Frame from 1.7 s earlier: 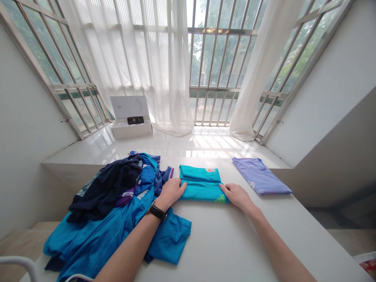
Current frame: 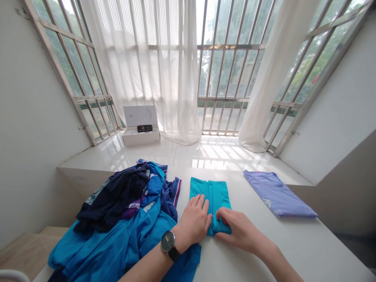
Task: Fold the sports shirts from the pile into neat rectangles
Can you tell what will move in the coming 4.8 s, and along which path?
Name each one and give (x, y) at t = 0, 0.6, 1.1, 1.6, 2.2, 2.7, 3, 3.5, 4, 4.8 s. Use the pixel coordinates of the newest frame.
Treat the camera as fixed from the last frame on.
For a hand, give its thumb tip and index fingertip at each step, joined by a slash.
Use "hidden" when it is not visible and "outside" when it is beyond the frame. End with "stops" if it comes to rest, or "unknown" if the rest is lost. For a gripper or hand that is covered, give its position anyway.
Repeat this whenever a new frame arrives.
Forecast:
left hand: (211, 216)/(210, 201) (214, 219)/(211, 201) (213, 218)/(211, 200) (213, 219)/(211, 201) (216, 224)/(215, 206) (200, 217)/(212, 215) (196, 203)/(203, 204) (196, 204)/(202, 206) (202, 207)/(205, 209) (203, 208)/(205, 210)
right hand: (221, 233)/(221, 226) (223, 227)/(221, 231) (216, 230)/(213, 235) (214, 236)/(216, 235) (221, 225)/(220, 226) (223, 217)/(220, 202) (223, 211)/(221, 205) (224, 205)/(226, 206) (227, 204)/(231, 208) (225, 210)/(231, 214)

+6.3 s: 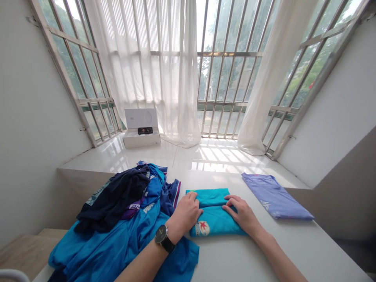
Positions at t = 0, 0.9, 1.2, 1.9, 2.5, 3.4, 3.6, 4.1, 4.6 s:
left hand: (203, 211)/(199, 206) (188, 192)/(188, 193) (199, 206)/(200, 199) (200, 206)/(200, 208) (204, 211)/(200, 208) (204, 212)/(208, 209) stops
right hand: (224, 205)/(228, 210) (226, 204)/(230, 209) (226, 204)/(229, 209) (224, 205)/(220, 202) (223, 205)/(222, 208) (224, 204)/(224, 204) (224, 205)/(224, 204) (225, 202)/(226, 203) (231, 202)/(230, 203)

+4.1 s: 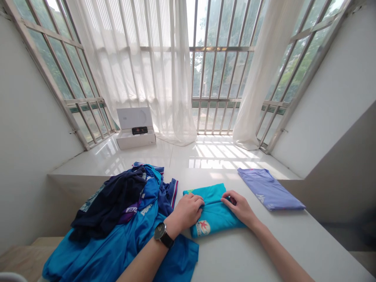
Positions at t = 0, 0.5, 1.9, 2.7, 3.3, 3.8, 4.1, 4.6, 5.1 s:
turquoise sports shirt: (211, 208) (213, 209) (213, 208) (212, 208) (211, 208) (213, 216) stops
left hand: (201, 210)/(205, 207) (202, 210)/(205, 207) (202, 210)/(205, 208) (201, 210)/(204, 208) (201, 210)/(204, 208) (212, 227)/(208, 222) (215, 231)/(212, 222) (214, 230)/(219, 207) (216, 229)/(216, 208)
right hand: (222, 198)/(223, 199) (228, 198)/(228, 199) (227, 199)/(233, 206) (226, 202)/(221, 203) (223, 206)/(224, 206) (220, 206)/(221, 196) (219, 203)/(221, 199) (217, 203)/(216, 199) (212, 209)/(208, 196)

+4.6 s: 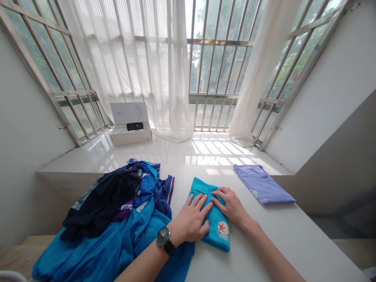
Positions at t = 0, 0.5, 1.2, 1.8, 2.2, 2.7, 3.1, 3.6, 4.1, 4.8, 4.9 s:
left hand: (209, 224)/(214, 202) (212, 224)/(212, 203) (218, 232)/(213, 206) (221, 240)/(214, 205) unknown
right hand: (212, 198)/(211, 195) (207, 204)/(203, 191) (208, 201)/(204, 191) stops

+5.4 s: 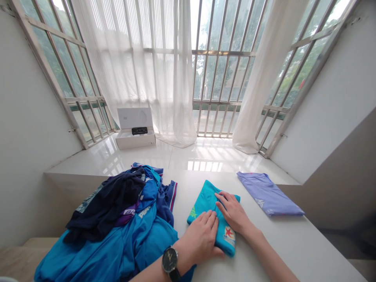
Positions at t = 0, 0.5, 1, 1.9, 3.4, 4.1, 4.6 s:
turquoise sports shirt: (215, 214) (215, 214) (215, 213) (215, 212) (214, 212) (216, 199) (203, 194)
left hand: (230, 257)/(220, 218) (232, 261)/(220, 223) (231, 248)/(222, 223) (224, 240)/(223, 222) (217, 224)/(220, 219) (210, 209)/(214, 206) (198, 192)/(198, 190)
right hand: (216, 202)/(214, 195) (216, 202)/(214, 195) (216, 203)/(214, 195) (215, 202)/(214, 194) (216, 203)/(214, 195) (239, 195)/(232, 184) (222, 195)/(235, 183)

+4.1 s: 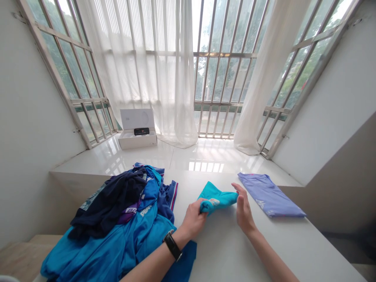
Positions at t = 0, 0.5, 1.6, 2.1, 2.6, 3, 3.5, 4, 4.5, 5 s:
turquoise sports shirt: (216, 199) (204, 194) (220, 203) (223, 203) (276, 187) (277, 187) (274, 191) (272, 194) (273, 192) (270, 191)
left hand: (210, 209)/(214, 206) (198, 192)/(198, 190) (212, 197)/(217, 196) (217, 206)/(217, 203) (219, 211)/(226, 210) (222, 212)/(232, 216) (217, 208)/(231, 215) (222, 211)/(235, 220) (233, 222)/(243, 234) (247, 243)/(256, 256)
right hand: (239, 196)/(232, 184) (223, 195)/(235, 184) (229, 194)/(216, 193) (228, 195)/(219, 194) (281, 184)/(270, 179) (280, 181)/(267, 181) (276, 185)/(266, 186) (270, 180)/(271, 182) (250, 187)/(254, 183) (256, 190)/(250, 184)

